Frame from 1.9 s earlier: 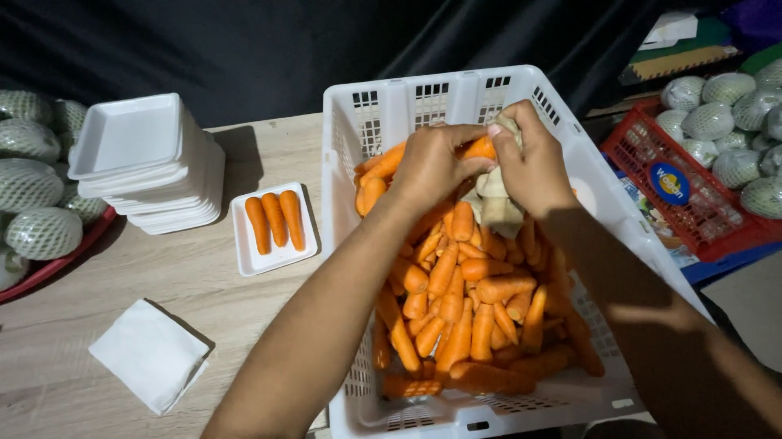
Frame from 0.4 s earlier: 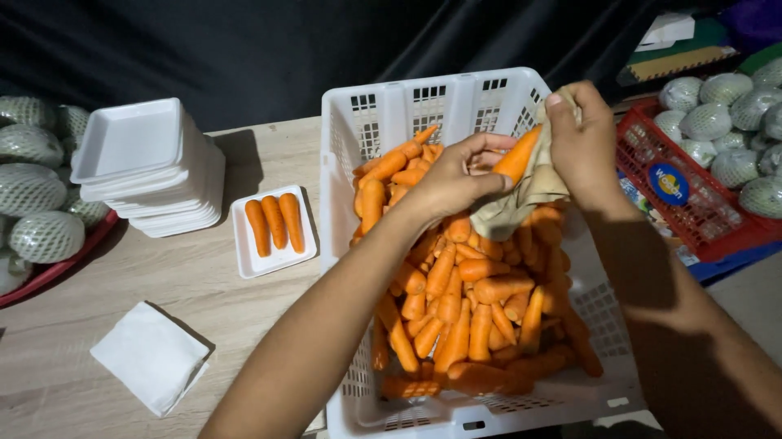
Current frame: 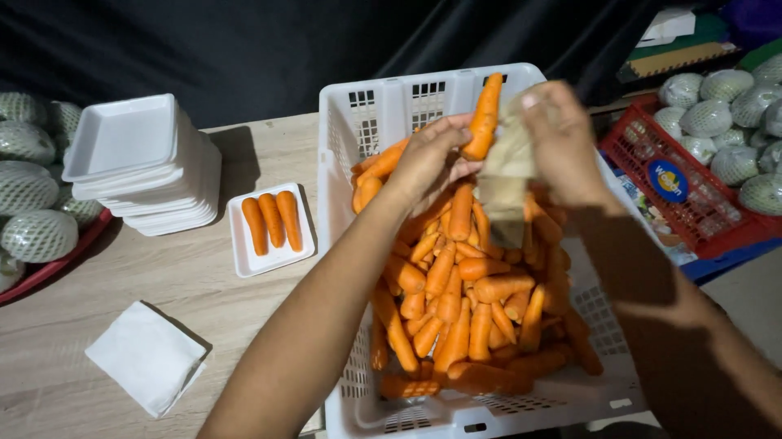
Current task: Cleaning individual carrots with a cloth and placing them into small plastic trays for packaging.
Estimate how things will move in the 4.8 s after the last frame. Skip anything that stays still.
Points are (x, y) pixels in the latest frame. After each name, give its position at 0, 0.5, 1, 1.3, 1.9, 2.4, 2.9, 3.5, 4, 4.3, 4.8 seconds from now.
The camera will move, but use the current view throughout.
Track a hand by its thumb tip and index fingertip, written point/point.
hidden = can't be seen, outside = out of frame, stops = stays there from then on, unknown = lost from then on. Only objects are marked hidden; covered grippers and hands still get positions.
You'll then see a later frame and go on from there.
beige cloth: (507, 168) (495, 182) (530, 186) (535, 178) (484, 184) (524, 188) (498, 188) (481, 185) (527, 184) (507, 184) (503, 193)
tapered orange carrot: (484, 118) (502, 109) (512, 172) (508, 168) (463, 134) (505, 150) (473, 124) (472, 149) (510, 164) (491, 148) (493, 145)
left hand: (471, 134)/(483, 120) (491, 143)/(493, 122) (511, 178)/(516, 156) (494, 184)/(511, 155) (474, 149)/(465, 116) (510, 166)/(512, 127) (481, 126)/(464, 107) (481, 122)/(485, 119) (515, 146)/(527, 141) (472, 137)/(493, 136) (515, 145)/(507, 140)
right hand: (524, 99)/(525, 108) (498, 115)/(501, 108) (549, 99)/(551, 110) (579, 94)/(580, 103) (479, 127)/(490, 124) (547, 112)/(538, 125) (516, 107)/(499, 123) (491, 118)/(496, 102) (552, 101)/(536, 111) (547, 96)/(529, 99) (522, 110)/(509, 125)

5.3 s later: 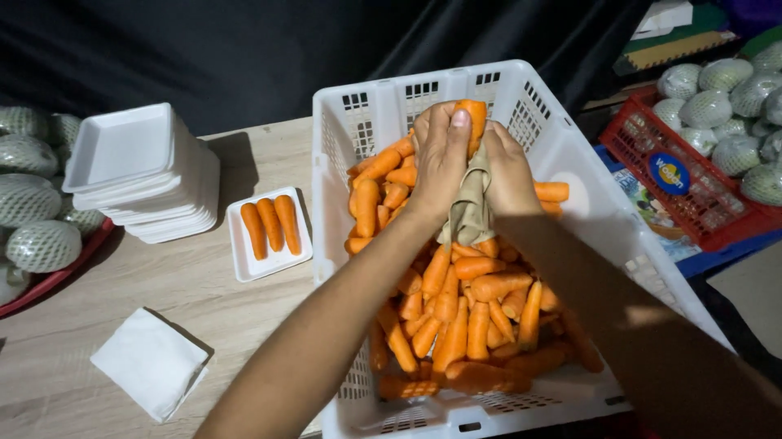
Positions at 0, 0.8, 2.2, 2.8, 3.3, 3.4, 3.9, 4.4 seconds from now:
beige cloth: (472, 205) (441, 231) (473, 213) (474, 215) (489, 201) (501, 186) (508, 179) (507, 183)
tapered orange carrot: (472, 124) (397, 109) (234, 244) (245, 249) stops
left hand: (459, 111)/(467, 108) (383, 86)/(395, 94) (232, 248)/(234, 258) (256, 256)/(242, 261) (341, 166)/(338, 178) (391, 169)/(389, 169) (454, 195)/(431, 185) (482, 195)/(445, 186)
right hand: (478, 123)/(457, 129) (403, 202)/(403, 191) (446, 183)/(453, 179) (446, 184)/(456, 186) (470, 151)/(483, 154) (492, 129)/(500, 130) (502, 120)/(510, 111) (503, 122)/(503, 122)

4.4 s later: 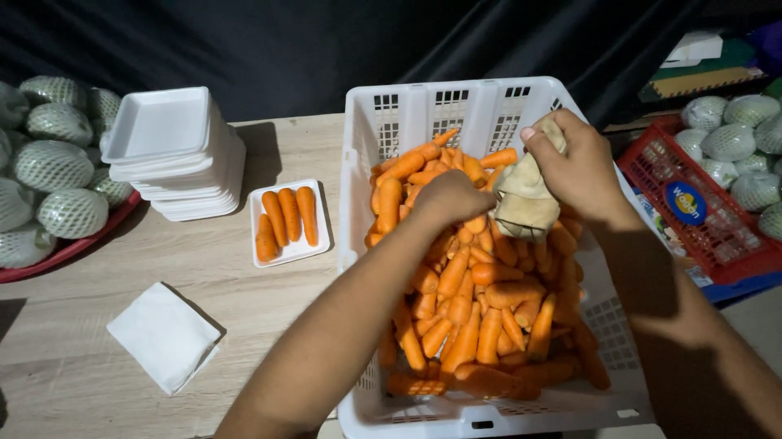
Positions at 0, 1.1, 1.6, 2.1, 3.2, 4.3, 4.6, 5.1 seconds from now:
beige cloth: (528, 193) (544, 196) (514, 175) (532, 184) (535, 194) (534, 207) (539, 209) (517, 200)
blunt orange carrot: hidden (546, 157) (514, 128) (524, 175) (520, 167) (532, 169) (540, 174) (515, 152)
left hand: (502, 203)/(465, 192) (527, 189)/(538, 159) (504, 166)/(508, 135) (531, 176)/(533, 145) (522, 187)/(532, 148) (533, 183)/(533, 145) (535, 185)/(538, 148) (510, 171)/(514, 133)
right hand: (530, 133)/(529, 133) (581, 122)/(559, 120) (486, 153)/(535, 104) (550, 118)/(549, 121) (556, 123)/(557, 122) (570, 116)/(557, 121) (566, 121)/(550, 129) (536, 123)/(523, 117)

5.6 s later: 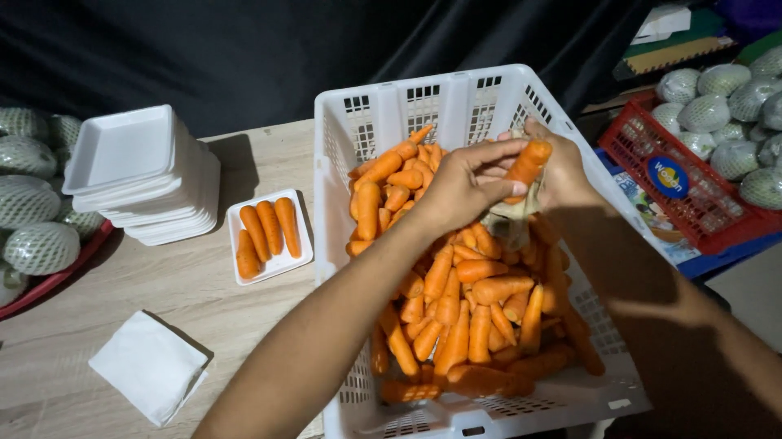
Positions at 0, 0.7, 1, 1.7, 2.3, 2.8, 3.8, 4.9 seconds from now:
beige cloth: (511, 217) (492, 203) (504, 211) (502, 201) (511, 195) (510, 202) (521, 211) (508, 225)
blunt orange carrot: (527, 168) (502, 125) (494, 130) (477, 124) (482, 132) (498, 159) (529, 167) (406, 68)
left hand: (530, 189)/(530, 138) (510, 149)/(501, 104) (500, 142)/(501, 109) (484, 130)/(480, 115) (490, 134)/(489, 117) (498, 172)/(502, 134) (529, 183)/(545, 139) (406, 80)/(384, 57)
right hand: (532, 120)/(505, 138) (528, 116)/(512, 127) (525, 121)/(508, 134) (554, 95)/(530, 113) (547, 95)/(531, 102) (523, 112)/(519, 118) (524, 188)/(511, 149) (481, 168)/(469, 166)

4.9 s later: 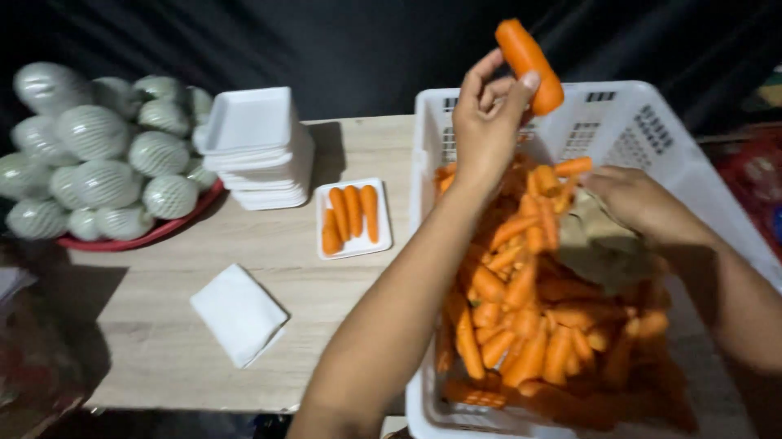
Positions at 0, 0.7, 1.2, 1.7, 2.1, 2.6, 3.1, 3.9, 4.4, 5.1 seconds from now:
beige cloth: (601, 241) (602, 249) (604, 248) (604, 248) (608, 250) (609, 249) (614, 252) (610, 257) (615, 257) (604, 252)
tapered orange carrot: (331, 233) (331, 233) (331, 233) (331, 233) (331, 233) (341, 201) (337, 150) stops
blunt orange carrot: (529, 66) (345, 206) (352, 221) (364, 227) (364, 227) (374, 194) (365, 143) stops
white tray with carrots: (353, 218) (353, 218) (353, 218) (353, 218) (356, 218) (364, 189) (357, 137) stops
empty white tray: (248, 119) (248, 119) (248, 119) (248, 119) (248, 119) (248, 119) (248, 119) (248, 119) (257, 122) (323, 159)
left hand: (529, 78)/(505, 54) (350, 212)/(337, 198) (366, 225)/(350, 211) (329, 233)/(326, 233) (337, 251)/(329, 256) (340, 222)/(335, 214) (338, 174)/(333, 173) (354, 146)/(344, 142) (207, 128)/(203, 125) (279, 190)/(267, 189)
right hand: (582, 177)/(566, 174) (575, 181)/(580, 185) (571, 183)/(586, 182) (571, 182)/(593, 178) (579, 186)/(579, 199) (569, 183)/(590, 181) (569, 190)/(599, 182) (574, 199)/(585, 201) (570, 200)/(598, 191) (563, 195)/(601, 184)

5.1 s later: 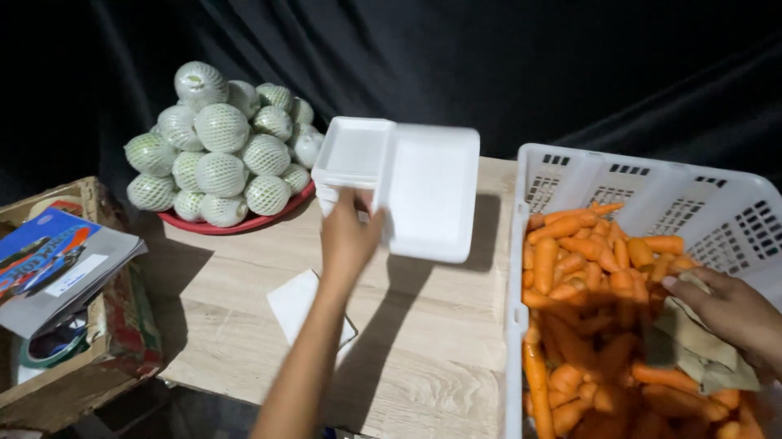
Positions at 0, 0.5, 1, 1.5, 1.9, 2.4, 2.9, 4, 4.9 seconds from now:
beige cloth: (696, 339) (685, 341) (707, 324) (706, 304) (708, 280) (750, 321) (706, 290) (710, 308) (732, 312)
green-topped orange carrot: hidden hidden hidden (684, 219) (700, 222) (745, 286) (711, 227) (715, 277) (738, 259)
empty white tray: (428, 191) (428, 298) stops
left hand: (379, 211)/(367, 208) (392, 305)/(385, 302) (579, 242)/(561, 229) (703, 232)/(664, 220) (677, 206)/(681, 218) (759, 256)/(750, 257) (702, 214)/(700, 230) (708, 293)/(705, 268) (732, 278)/(751, 249)
right hand: (659, 272)/(699, 268) (661, 277)/(674, 268) (678, 259)/(678, 260) (731, 230)/(725, 231) (713, 232)/(727, 206) outside/(778, 237) (728, 231)/(729, 209) (746, 243)/(735, 246) outside/(769, 239)

